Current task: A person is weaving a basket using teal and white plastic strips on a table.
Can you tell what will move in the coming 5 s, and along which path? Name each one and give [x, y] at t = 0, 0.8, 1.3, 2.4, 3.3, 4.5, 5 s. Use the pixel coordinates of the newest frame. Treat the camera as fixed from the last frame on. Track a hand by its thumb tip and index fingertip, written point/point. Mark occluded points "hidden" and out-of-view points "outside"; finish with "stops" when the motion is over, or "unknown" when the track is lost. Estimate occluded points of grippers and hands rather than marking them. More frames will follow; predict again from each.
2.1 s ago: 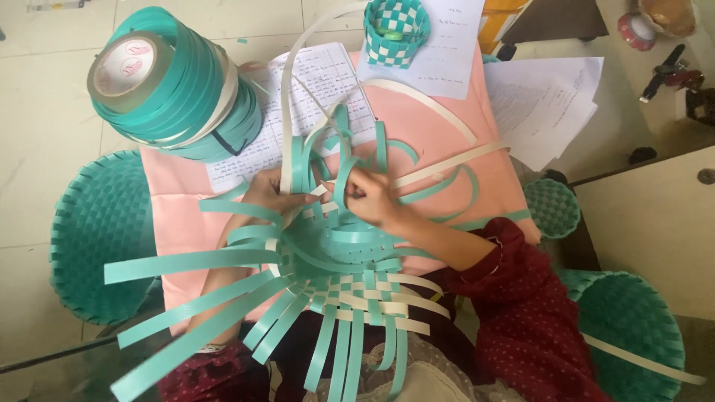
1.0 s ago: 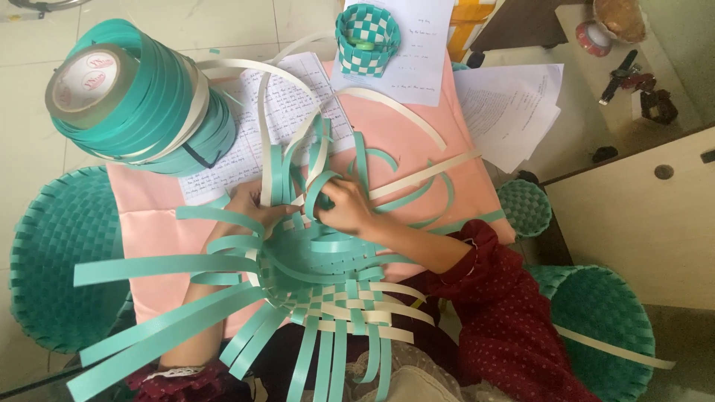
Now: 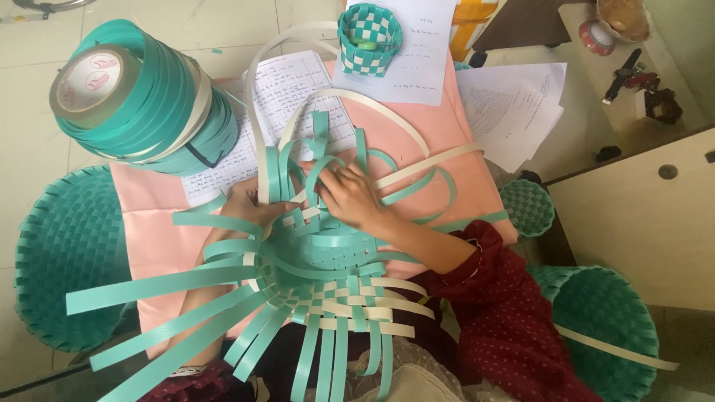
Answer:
left hand: [301, 208]/[290, 192] [307, 203]/[300, 193] [308, 200]/[296, 190] [306, 197]/[297, 190] [294, 194]/[285, 184] [304, 204]/[300, 192] [297, 198]/[289, 192]
right hand: [317, 181]/[314, 175] [320, 192]/[306, 155] [320, 187]/[321, 187] [311, 185]/[306, 182] [318, 202]/[319, 205] [316, 205]/[319, 205] [322, 206]/[320, 205]

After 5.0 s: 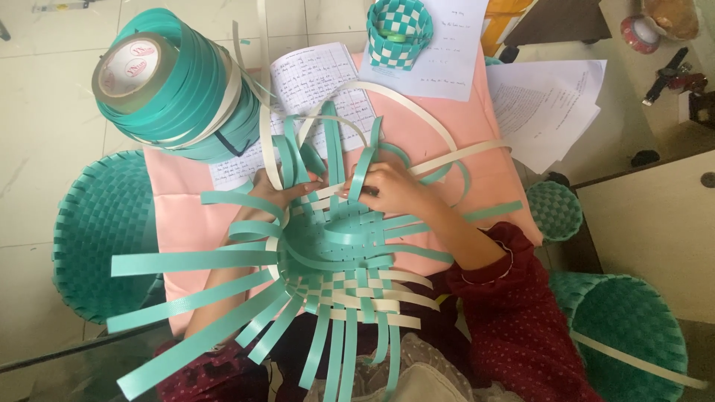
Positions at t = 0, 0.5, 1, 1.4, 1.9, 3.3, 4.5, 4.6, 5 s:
left hand: [320, 187]/[312, 181] [318, 187]/[312, 181] [321, 183]/[314, 178] [319, 185]/[310, 181] [300, 189]/[282, 183] [317, 186]/[299, 180] [324, 182]/[312, 178] [325, 181]/[313, 179] [323, 178]/[298, 170]
right hand: [344, 197]/[343, 195] [354, 179]/[362, 181] [344, 188]/[341, 169] [332, 190]/[342, 172] [333, 173]/[353, 167] [341, 171]/[346, 164] [351, 156]/[354, 158] [355, 152]/[359, 154] [344, 166]/[346, 150]

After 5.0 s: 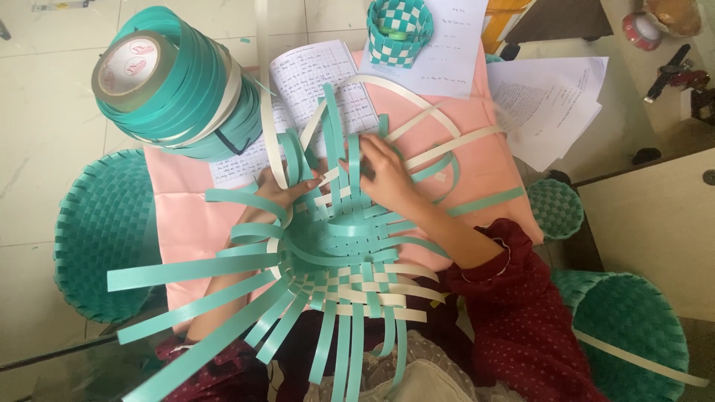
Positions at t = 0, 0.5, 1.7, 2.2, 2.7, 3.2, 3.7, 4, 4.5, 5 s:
left hand: [324, 178]/[299, 170] [320, 180]/[306, 175] [323, 178]/[287, 169] [323, 182]/[314, 176] [330, 174]/[306, 166] [311, 185]/[293, 173] [310, 185]/[290, 174] [305, 188]/[292, 176] [325, 176]/[307, 165] [326, 176]/[302, 163]
right hand: [345, 166]/[347, 150] [338, 178]/[336, 167] [360, 185]/[367, 185] [351, 188]/[360, 188] [363, 158]/[358, 158] [369, 175]/[373, 173] [361, 169]/[355, 157] [365, 154]/[367, 153] [346, 176]/[340, 162] [347, 193]/[352, 182]

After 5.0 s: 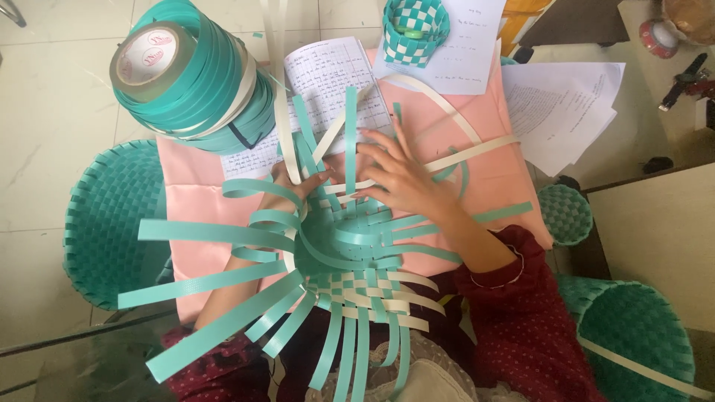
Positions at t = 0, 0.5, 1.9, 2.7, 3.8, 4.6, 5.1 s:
left hand: [338, 172]/[313, 158] [322, 186]/[300, 170] [327, 181]/[299, 165] [326, 183]/[302, 169] [341, 175]/[319, 160] [332, 177]/[303, 162] [344, 171]/[311, 159]
right hand: [358, 190]/[364, 179] [354, 175]/[364, 157] [379, 215]/[371, 197] [365, 207]/[359, 190] [358, 161]/[353, 130] [371, 142]/[375, 133] [361, 180]/[363, 174]

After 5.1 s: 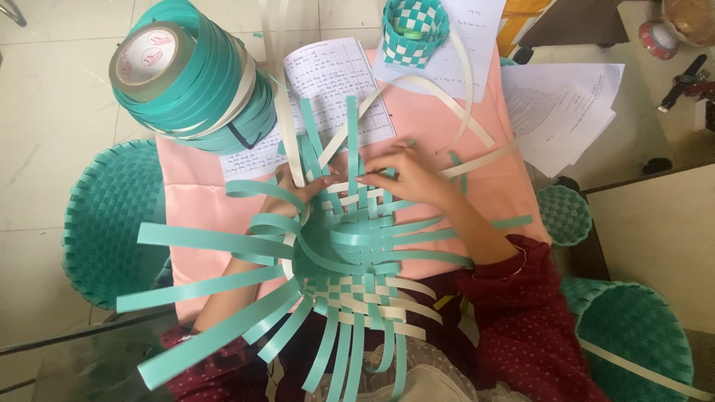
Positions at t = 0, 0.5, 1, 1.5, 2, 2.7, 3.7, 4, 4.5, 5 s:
left hand: [343, 172]/[310, 160] [347, 183]/[314, 168] [324, 176]/[310, 183] [323, 173]/[306, 175] [331, 175]/[295, 172] [335, 178]/[299, 172] [326, 174]/[295, 173] [322, 170]/[297, 175] [321, 177]/[305, 179] [313, 176]/[301, 180]
right hand: [360, 181]/[362, 175] [353, 179]/[354, 184] [365, 188]/[369, 187] [364, 170]/[362, 166] [362, 193]/[365, 186] [368, 171]/[376, 173] [366, 165]/[368, 166] [361, 178]/[365, 172] [357, 190]/[357, 184] [356, 175]/[360, 157]

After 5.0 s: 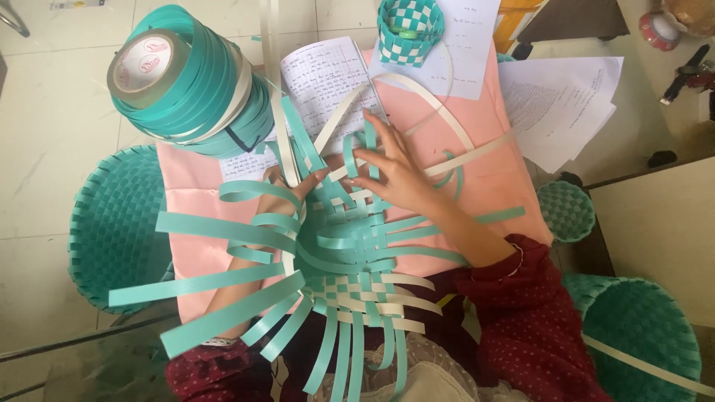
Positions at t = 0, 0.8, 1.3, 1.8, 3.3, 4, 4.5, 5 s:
right hand: [352, 176]/[355, 159] [367, 174]/[360, 162] [375, 176]/[375, 171] [372, 154]/[363, 150] [372, 166]/[390, 166] [392, 190]/[393, 193] [375, 194]/[366, 193] [361, 193]/[371, 199]

